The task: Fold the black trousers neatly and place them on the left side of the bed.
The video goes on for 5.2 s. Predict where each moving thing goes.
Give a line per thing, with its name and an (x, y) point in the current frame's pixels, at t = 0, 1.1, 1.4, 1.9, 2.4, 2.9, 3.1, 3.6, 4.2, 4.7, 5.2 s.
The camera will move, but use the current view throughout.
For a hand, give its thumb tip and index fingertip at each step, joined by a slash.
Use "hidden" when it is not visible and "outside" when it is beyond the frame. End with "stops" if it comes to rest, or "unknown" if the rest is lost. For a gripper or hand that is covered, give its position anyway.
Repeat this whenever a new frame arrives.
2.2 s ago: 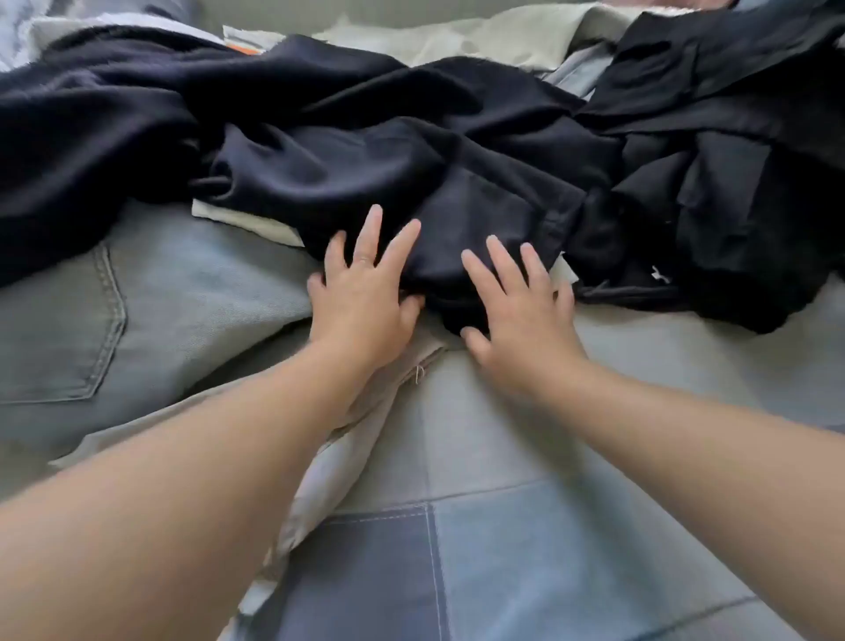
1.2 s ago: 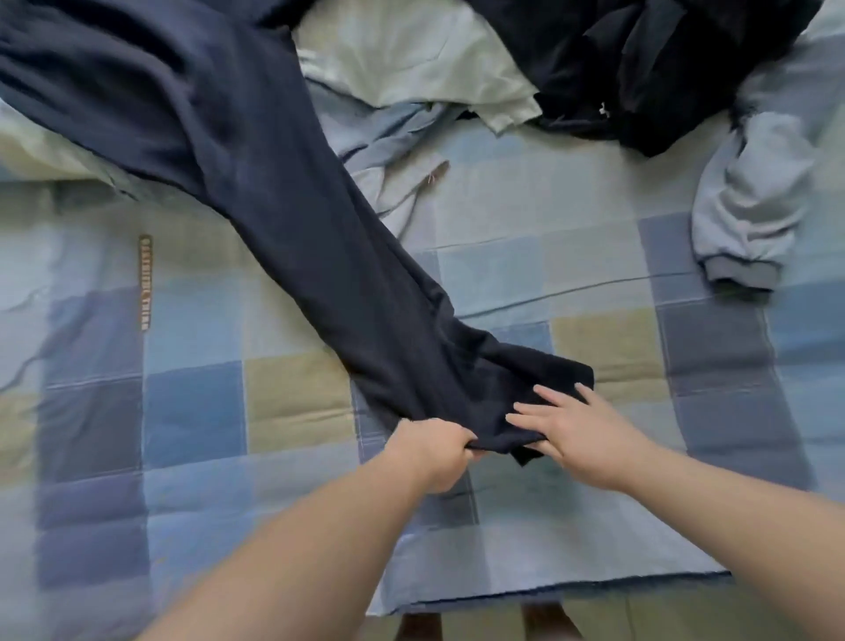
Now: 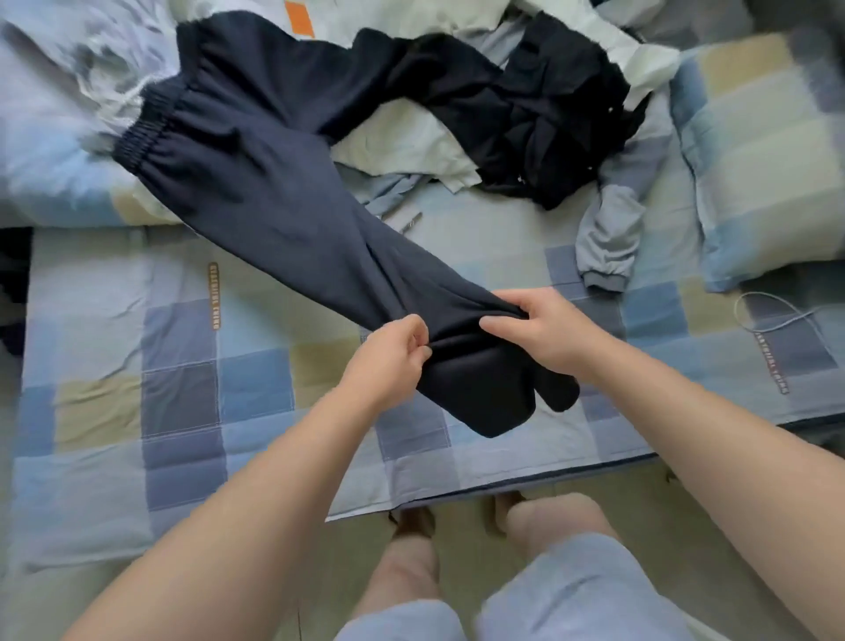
black trousers with white drawstring: (297, 198) outside outside outside outside outside outside outside hidden outside outside

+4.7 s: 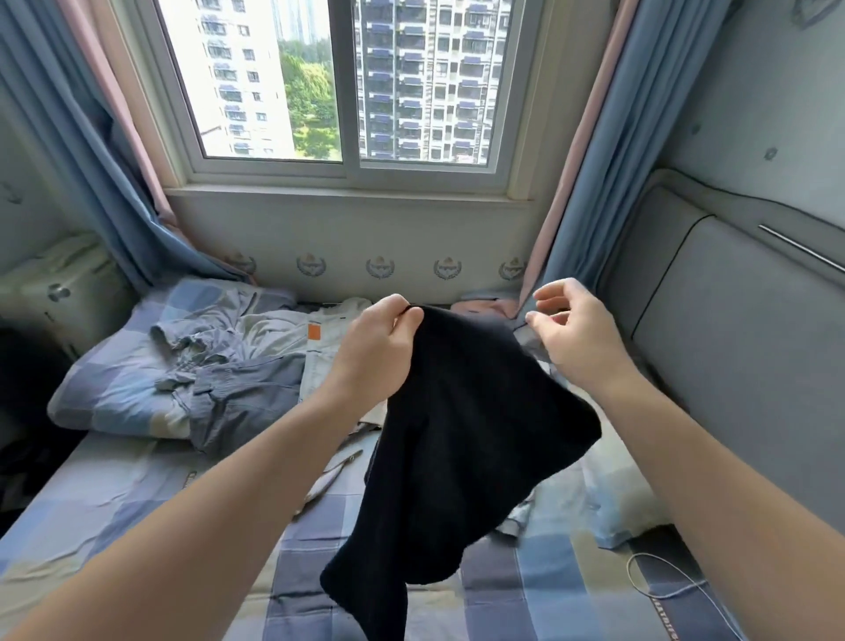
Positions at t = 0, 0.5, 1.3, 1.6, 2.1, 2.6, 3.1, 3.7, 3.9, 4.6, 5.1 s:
black trousers with white drawstring: (456, 443) (325, 406) (141, 393) outside (58, 441) (104, 440) (106, 450) (79, 441) (74, 441) (100, 448) (188, 441)
left hand: (414, 306)/(398, 334) (275, 172)/(288, 196) outside/(19, 250) (6, 187)/(22, 215) (35, 306)/(38, 291) (115, 370)/(119, 371) (114, 322)/(131, 335) (114, 343)/(126, 355) (113, 335)/(105, 362) (133, 349)/(151, 309) (91, 321)/(114, 319)
right hand: (529, 310)/(532, 308) (358, 322)/(352, 335) (156, 259)/(166, 268) outside/(34, 300) (78, 329)/(73, 334) (123, 313)/(134, 303) (117, 389)/(142, 372) (66, 384)/(138, 323) (138, 341)/(136, 335) (123, 349)/(131, 355) (349, 383)/(335, 374)

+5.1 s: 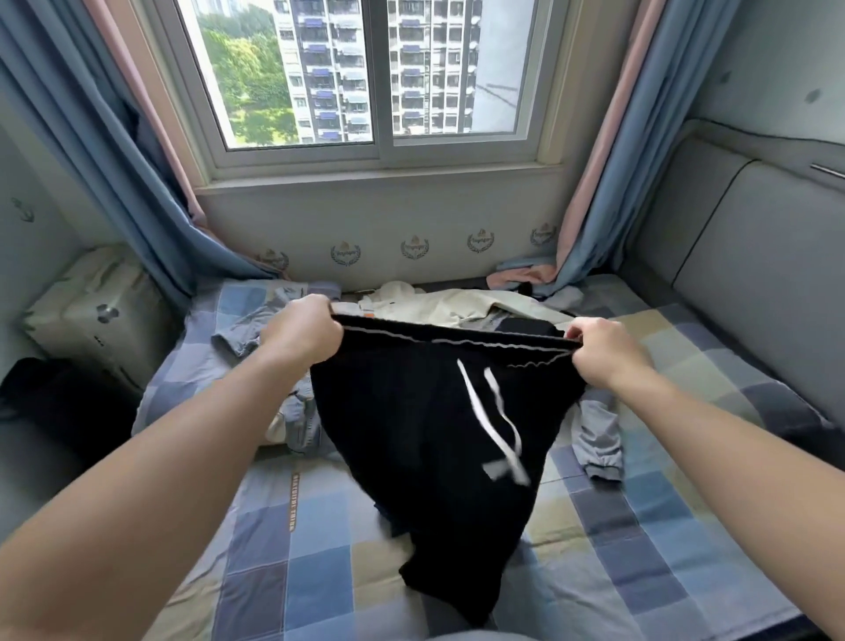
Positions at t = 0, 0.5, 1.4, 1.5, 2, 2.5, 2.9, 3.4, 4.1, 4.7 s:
black trousers with white drawstring: (446, 430) (437, 448) (451, 430) (454, 417) (536, 268) outside outside hidden hidden (775, 358)
left hand: (319, 326)/(331, 323) (303, 380)/(322, 376) (327, 345)/(318, 334) (325, 315)/(316, 310) outside unknown
right hand: (585, 352)/(564, 347) (538, 336)/(538, 337) (568, 345)/(562, 321) (573, 313)/(571, 307) outside unknown

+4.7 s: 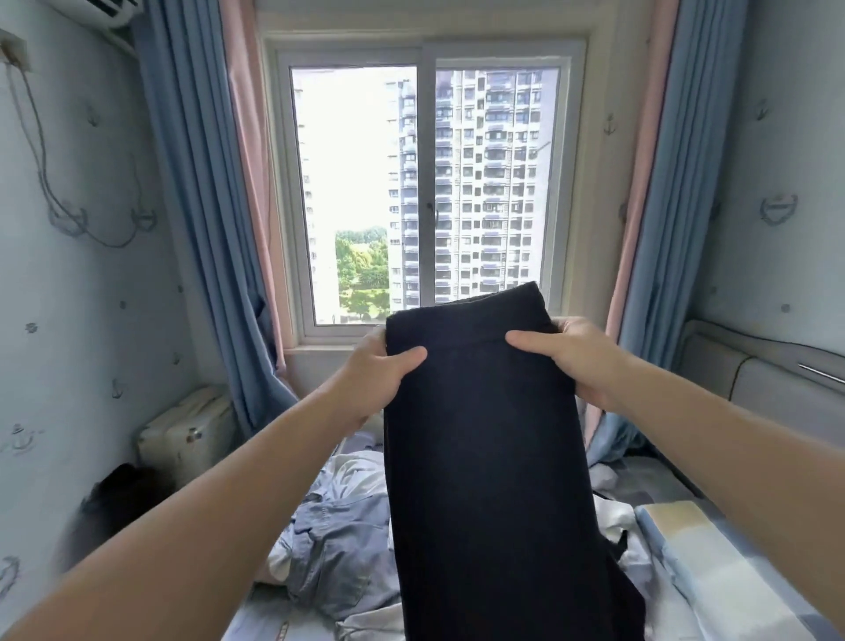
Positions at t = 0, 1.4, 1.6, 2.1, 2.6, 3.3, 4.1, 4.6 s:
black trousers with white drawstring: (491, 469) (430, 605) outside outside outside outside outside outside
left hand: (421, 352)/(430, 336) (432, 617)/(425, 589) outside outside outside outside outside outside
right hand: (506, 340)/(506, 335) (441, 596)/(446, 573) outside outside outside outside outside outside

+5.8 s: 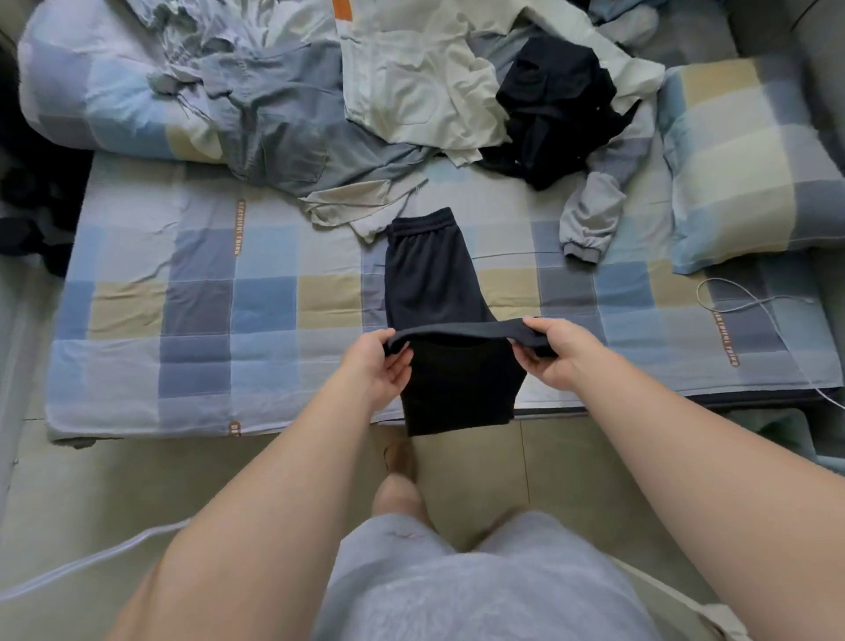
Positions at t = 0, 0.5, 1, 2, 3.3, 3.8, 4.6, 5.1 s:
black trousers with white drawstring: (452, 344) (440, 307) (440, 299) (436, 316) (432, 288) (433, 288) (308, 309) (124, 362)
left hand: (399, 334)/(405, 338) (397, 238)/(404, 241) (407, 269)/(409, 272) (417, 410)/(416, 411) (420, 279)/(407, 256) (412, 278)/(379, 275) (263, 296)/(258, 301) (73, 348)/(72, 350)
right hand: (517, 320)/(518, 326) (473, 239)/(471, 240) (461, 266)/(465, 266) (486, 397)/(492, 399) (446, 276)/(457, 252) (454, 270)/(473, 268) (328, 289)/(336, 285) (137, 349)/(155, 339)

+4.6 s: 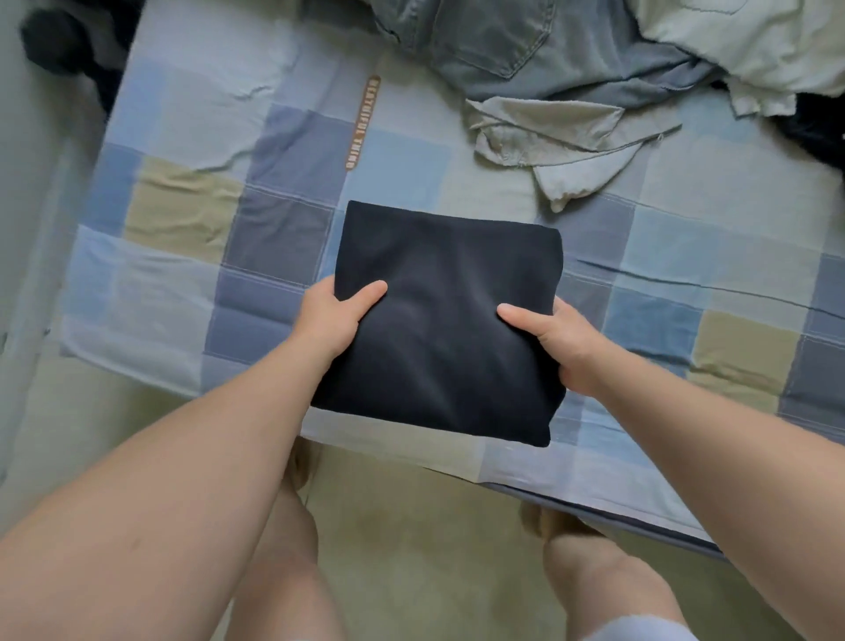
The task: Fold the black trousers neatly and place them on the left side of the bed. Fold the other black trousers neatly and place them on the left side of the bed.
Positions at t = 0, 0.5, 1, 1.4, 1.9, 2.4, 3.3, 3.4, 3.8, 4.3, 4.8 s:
black trousers with white drawstring: (446, 321) (154, 308) (154, 287) (145, 286) (127, 275) (165, 286) (151, 264) (151, 264) (151, 264) (151, 264) hidden
left hand: (382, 281)/(369, 282) (85, 268)/(85, 266) (89, 258)/(90, 250) (83, 235)/(104, 241) (94, 238)/(88, 192) (152, 271)/(147, 224) outside outside/(25, 325) (753, 418)/(753, 82) outside outside
right hand: (497, 308)/(503, 294) (172, 302)/(202, 287) (180, 297)/(205, 282) (167, 275)/(191, 268) (146, 286)/(161, 228) (160, 289)/(185, 244) (51, 608)/(150, 416) outside/(253, 503) outside outside outside

